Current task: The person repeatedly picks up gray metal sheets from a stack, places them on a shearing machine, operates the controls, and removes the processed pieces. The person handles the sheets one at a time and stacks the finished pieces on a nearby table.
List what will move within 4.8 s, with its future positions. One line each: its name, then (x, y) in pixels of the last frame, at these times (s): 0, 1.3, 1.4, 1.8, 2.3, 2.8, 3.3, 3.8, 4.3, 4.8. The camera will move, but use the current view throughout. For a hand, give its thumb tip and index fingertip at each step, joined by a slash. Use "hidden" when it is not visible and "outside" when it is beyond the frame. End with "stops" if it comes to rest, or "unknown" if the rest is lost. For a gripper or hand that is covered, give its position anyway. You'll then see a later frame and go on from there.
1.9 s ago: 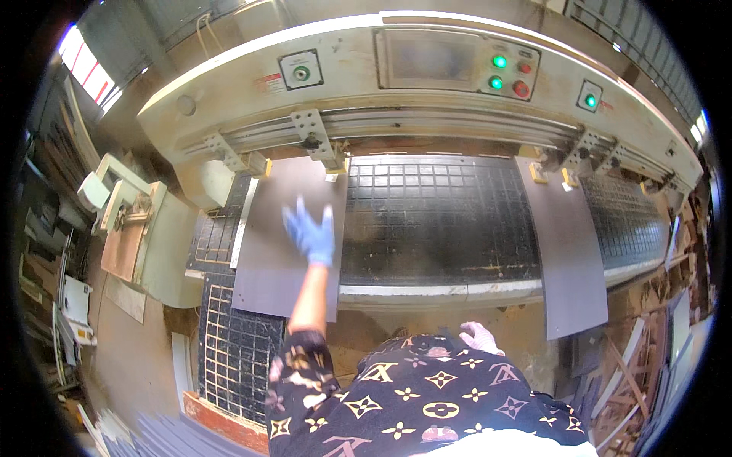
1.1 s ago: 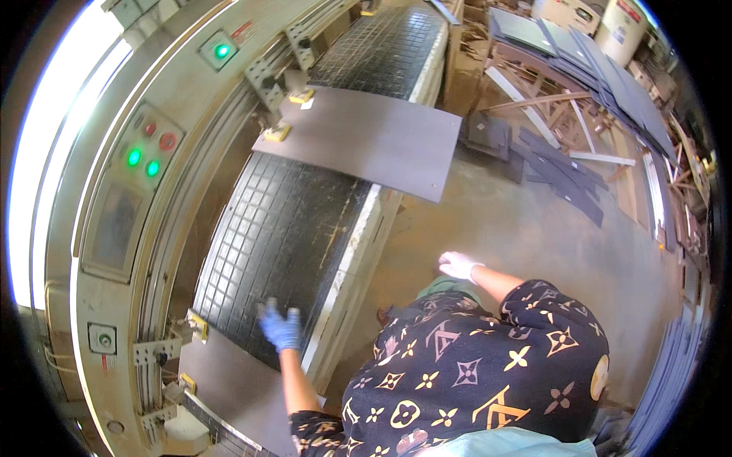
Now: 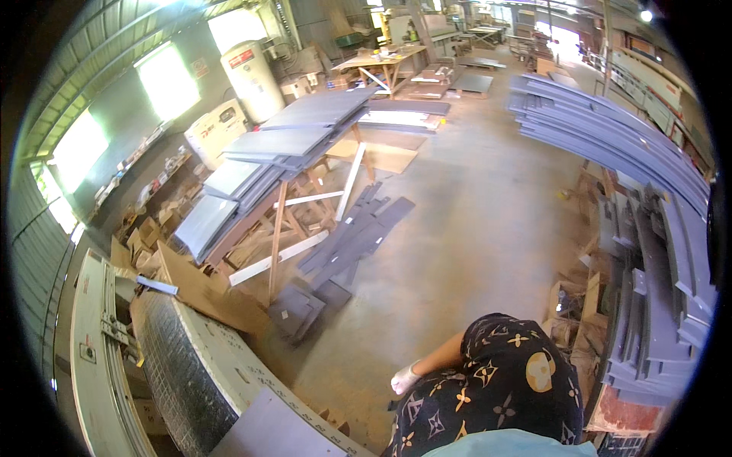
gray rectangular sheet with white label: (265, 432) (302, 429) (304, 422) (308, 418) outside outside outside outside stops
left hand: (350, 456)/outside outside outside outside (401, 434)/(397, 427) (369, 443)/(367, 437) (409, 435)/(413, 433) (506, 407)/(506, 401) (469, 413)/(472, 409) (457, 384)/(464, 382)
right hand: (400, 397)/(396, 394) (329, 337)/(334, 340) (317, 323)/(324, 327) (256, 315)/(258, 327) (329, 416)/(334, 416) (276, 417)/(284, 409) (243, 433)/(235, 426) unknown

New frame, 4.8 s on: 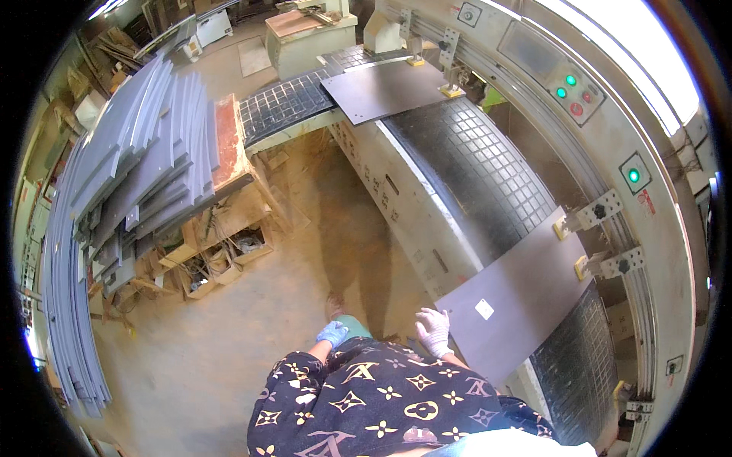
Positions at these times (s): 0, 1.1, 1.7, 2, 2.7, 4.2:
left hand: (347, 328)/(340, 326) (292, 239)/(283, 237) (323, 137)/(318, 122) (309, 115)/(314, 102) (297, 58)/(289, 53) (337, 53)/(327, 52)
right hand: (420, 322)/(421, 316) (391, 215)/(394, 211) (386, 157)/(395, 143) (383, 161)/(397, 148) (375, 157)/(397, 152) (361, 144)/(381, 150)

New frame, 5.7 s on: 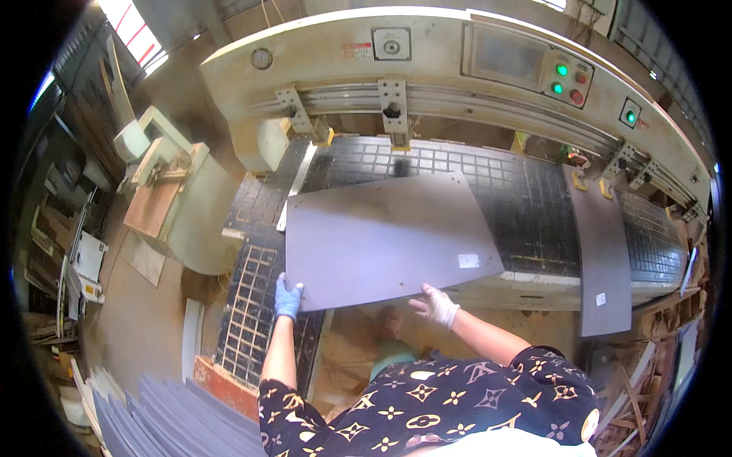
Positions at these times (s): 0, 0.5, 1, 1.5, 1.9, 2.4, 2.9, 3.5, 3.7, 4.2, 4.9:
gray rectangular sheet with white label: (603, 249) (603, 249) (603, 249) (603, 249) (603, 249) (603, 249) (603, 249) (603, 249) (603, 248) (603, 254) (646, 406)
gray rectangular sheet with white label: (387, 240) (389, 206) (391, 183) stops
left hand: (299, 285)/(282, 273) (356, 261)/(350, 233) (357, 226)/(352, 201) (399, 76)/(390, 52) (393, 80)/(380, 56) (493, 188)/(482, 168) (505, 228)/(496, 210) (534, 278)/(541, 255) (534, 277)/(541, 253) (546, 273)/(545, 264) (633, 385)/(627, 386)
right hand: (424, 282)/(417, 286) (449, 275)/(467, 247) (448, 239)/(457, 213) (448, 270)/(464, 255) (500, 328)/(514, 325) (526, 377)/(531, 378) (499, 426)/(498, 428) (578, 322)/(573, 327) (589, 318)/(584, 316) (596, 317)/(588, 315) outside

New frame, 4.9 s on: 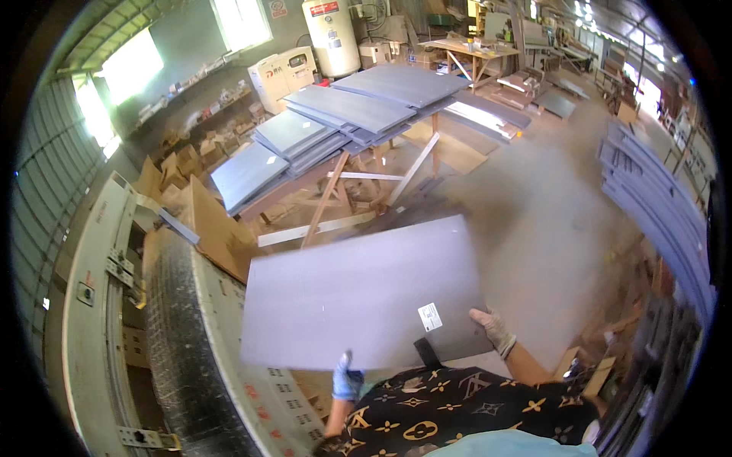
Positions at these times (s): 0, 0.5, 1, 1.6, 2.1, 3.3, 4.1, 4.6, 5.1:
gray rectangular sheet with white label: (360, 297) (410, 168) (378, 113) (355, 121) hidden hidden hidden hidden hidden
gray rectangular sheet with white label: hidden hidden hidden hidden hidden hidden hidden outside (276, 438)
left hand: (345, 356)/(351, 348) (375, 176)/(381, 179) (352, 249)/(350, 250) (421, 392)/(422, 397) (495, 397)/(495, 403) (524, 333)/(528, 328) (634, 401)/(628, 419) outside (356, 449)/(359, 445)
right hand: (471, 312)/(466, 309) (474, 209)/(471, 208) (409, 142)/(406, 147) (385, 238)/(384, 244) (414, 325)/(411, 328) unknown

